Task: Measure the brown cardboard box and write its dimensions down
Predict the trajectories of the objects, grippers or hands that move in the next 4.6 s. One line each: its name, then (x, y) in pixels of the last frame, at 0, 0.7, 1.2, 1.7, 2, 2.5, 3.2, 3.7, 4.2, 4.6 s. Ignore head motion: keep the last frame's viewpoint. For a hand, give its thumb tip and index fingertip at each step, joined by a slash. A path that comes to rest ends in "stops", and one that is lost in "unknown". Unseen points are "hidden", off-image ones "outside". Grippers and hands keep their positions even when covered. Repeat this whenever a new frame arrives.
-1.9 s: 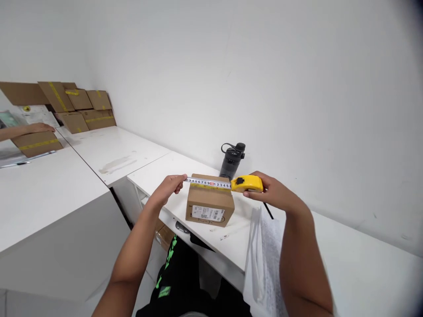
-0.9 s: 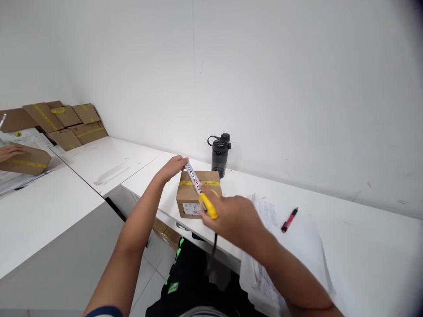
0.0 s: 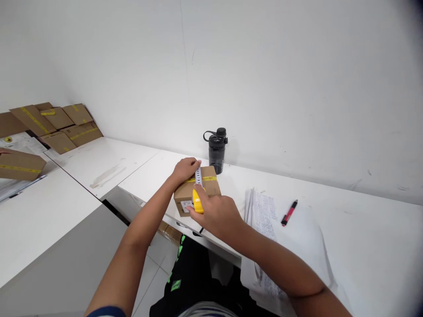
yellow tape measure: (198, 201) (231, 157) (208, 174) (199, 185) (201, 181) (202, 181) (203, 185) (260, 198) (256, 194) (253, 193)
brown cardboard box with white label: (198, 190) (191, 190) (202, 202) (216, 212) (217, 212) (216, 213) (217, 214) (218, 206) stops
left hand: (202, 161)/(197, 169) (187, 182)/(183, 168) (173, 189)/(184, 177) (201, 200)/(201, 182) (201, 200)/(199, 180) (200, 200)/(200, 180) (200, 199)/(197, 180) stops
right hand: (190, 205)/(196, 185) (228, 166)/(236, 154) (205, 182)/(206, 167) (198, 192)/(197, 177) (199, 188)/(199, 175) (199, 187)/(200, 174) (202, 191)/(201, 173) (263, 206)/(258, 185) (256, 204)/(253, 183) (254, 203)/(252, 182)

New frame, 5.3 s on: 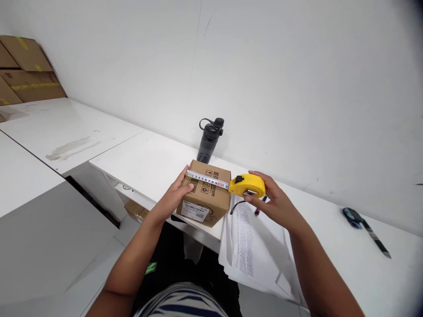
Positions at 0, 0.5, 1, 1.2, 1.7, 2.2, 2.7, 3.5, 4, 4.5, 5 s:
right hand: (245, 197)/(248, 173) (247, 198)/(253, 170) (247, 197)/(255, 168) (249, 197)/(259, 165) (243, 195)/(252, 165) (240, 194)/(249, 167) (240, 192)/(247, 177) (243, 194)/(251, 178) (239, 196)/(245, 179) (249, 197)/(254, 180) (243, 195)/(247, 178)

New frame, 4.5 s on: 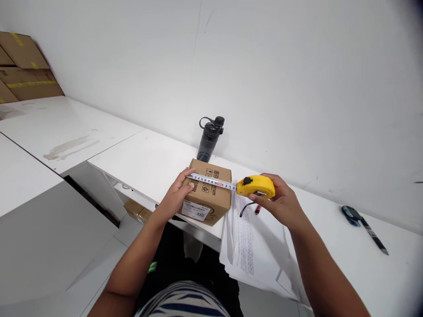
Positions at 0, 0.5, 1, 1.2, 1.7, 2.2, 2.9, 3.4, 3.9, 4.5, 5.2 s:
yellow tape measure: (256, 187) (250, 184) (249, 184) (250, 183) (251, 185) (245, 180) (223, 180) (250, 225) (242, 196) stops
brown cardboard box with white label: (206, 191) (206, 190) (205, 191) (205, 191) (206, 192) (205, 191) (194, 169) stops
red and black pen: (258, 209) (258, 209) (258, 209) (258, 209) (258, 209) (258, 209) (258, 209) (258, 209) (305, 199) (282, 201) (282, 202)
left hand: (192, 184)/(195, 169) (193, 183)/(195, 169) (193, 183)/(193, 167) (193, 183)/(192, 165) (192, 183)/(187, 167) (191, 182)/(186, 166) (193, 206)/(170, 177) (252, 238)/(247, 214) (243, 203)/(240, 192) (241, 200)/(239, 187) (240, 198)/(243, 182)
right hand: (250, 196)/(255, 178) (244, 194)/(248, 177) (244, 192)/(248, 177) (243, 191)/(247, 176) (244, 194)/(249, 177) (237, 188)/(243, 174) (215, 195)/(223, 171) (274, 203)/(261, 194) (277, 188)/(266, 193) (257, 195)/(257, 206) (259, 195)/(258, 206)

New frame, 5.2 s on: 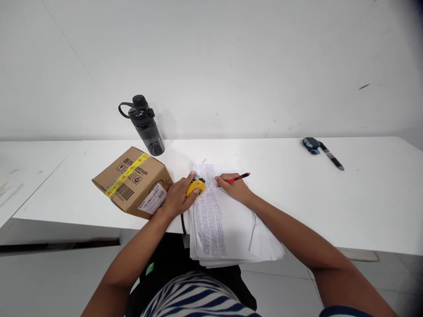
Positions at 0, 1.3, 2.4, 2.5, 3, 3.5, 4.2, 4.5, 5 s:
yellow tape measure: (196, 187) (195, 186) (193, 202) (186, 189) (100, 219) (142, 210) (168, 192) (142, 260) (127, 243)
brown cardboard box with white label: (133, 182) (133, 182) (133, 182) (138, 185) (138, 208) stops
red and black pen: (234, 180) (234, 178) (198, 178) stops
left hand: (196, 190)/(194, 172) (196, 189)/(192, 169) (171, 238)/(140, 204) (148, 213)/(112, 190) (72, 233)/(89, 206) (70, 201)/(75, 213) (106, 194)/(104, 206) (91, 177)/(95, 188) (141, 166)/(137, 174)
right hand: (215, 177)/(219, 188) (217, 177)/(221, 188) (190, 214)/(193, 187) (184, 203)/(189, 180) (115, 224)/(74, 216) (162, 211)/(132, 198) (170, 199)/(154, 180) (125, 273)/(115, 251) (84, 276)/(98, 242)

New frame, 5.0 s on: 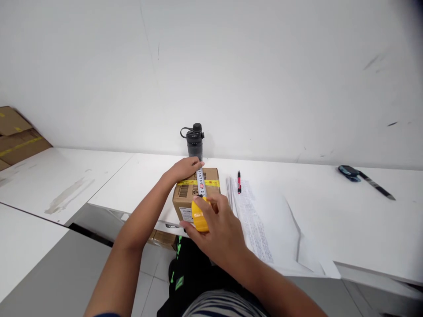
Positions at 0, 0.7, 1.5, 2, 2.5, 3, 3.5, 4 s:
yellow tape measure: (200, 214) (190, 216) (228, 214) (244, 187) (165, 183) (167, 192) (195, 190) (162, 189)
brown cardboard box with white label: (196, 193) (196, 193) (196, 193) (185, 191) (186, 209) (188, 211) (187, 207) (185, 212)
left hand: (206, 164)/(198, 171) (213, 170)/(205, 174) (227, 185)/(216, 184) (175, 205)/(167, 179) (162, 214)/(157, 197) (166, 204)/(161, 191) stops
right hand: (185, 221)/(195, 200) (173, 230)/(189, 198) (216, 219)/(248, 217) (235, 188)/(246, 167) (162, 187)/(155, 178) (167, 196)/(158, 188) (192, 195)/(182, 184) (162, 194)/(149, 181)

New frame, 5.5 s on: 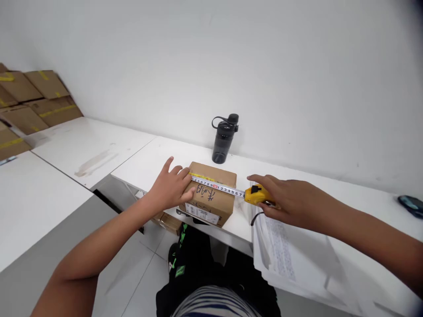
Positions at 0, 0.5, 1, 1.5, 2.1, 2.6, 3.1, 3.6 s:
yellow tape measure: (258, 195) (246, 188) (245, 190) (246, 188) (247, 188) (263, 194) (247, 188) (234, 183)
left hand: (194, 188)/(189, 183) (192, 187)/(189, 174) (192, 188)/(187, 175) (192, 187)/(188, 176) (193, 187)/(189, 177) (193, 187)/(189, 177) (193, 186)/(189, 176) (187, 184)/(185, 164)
right hand: (262, 201)/(249, 182) (251, 193)/(237, 173) (252, 196)/(236, 175) (253, 193)/(239, 175) (253, 194)/(240, 177) (270, 201)/(257, 182) (253, 195)/(239, 178) (233, 190)/(224, 172)

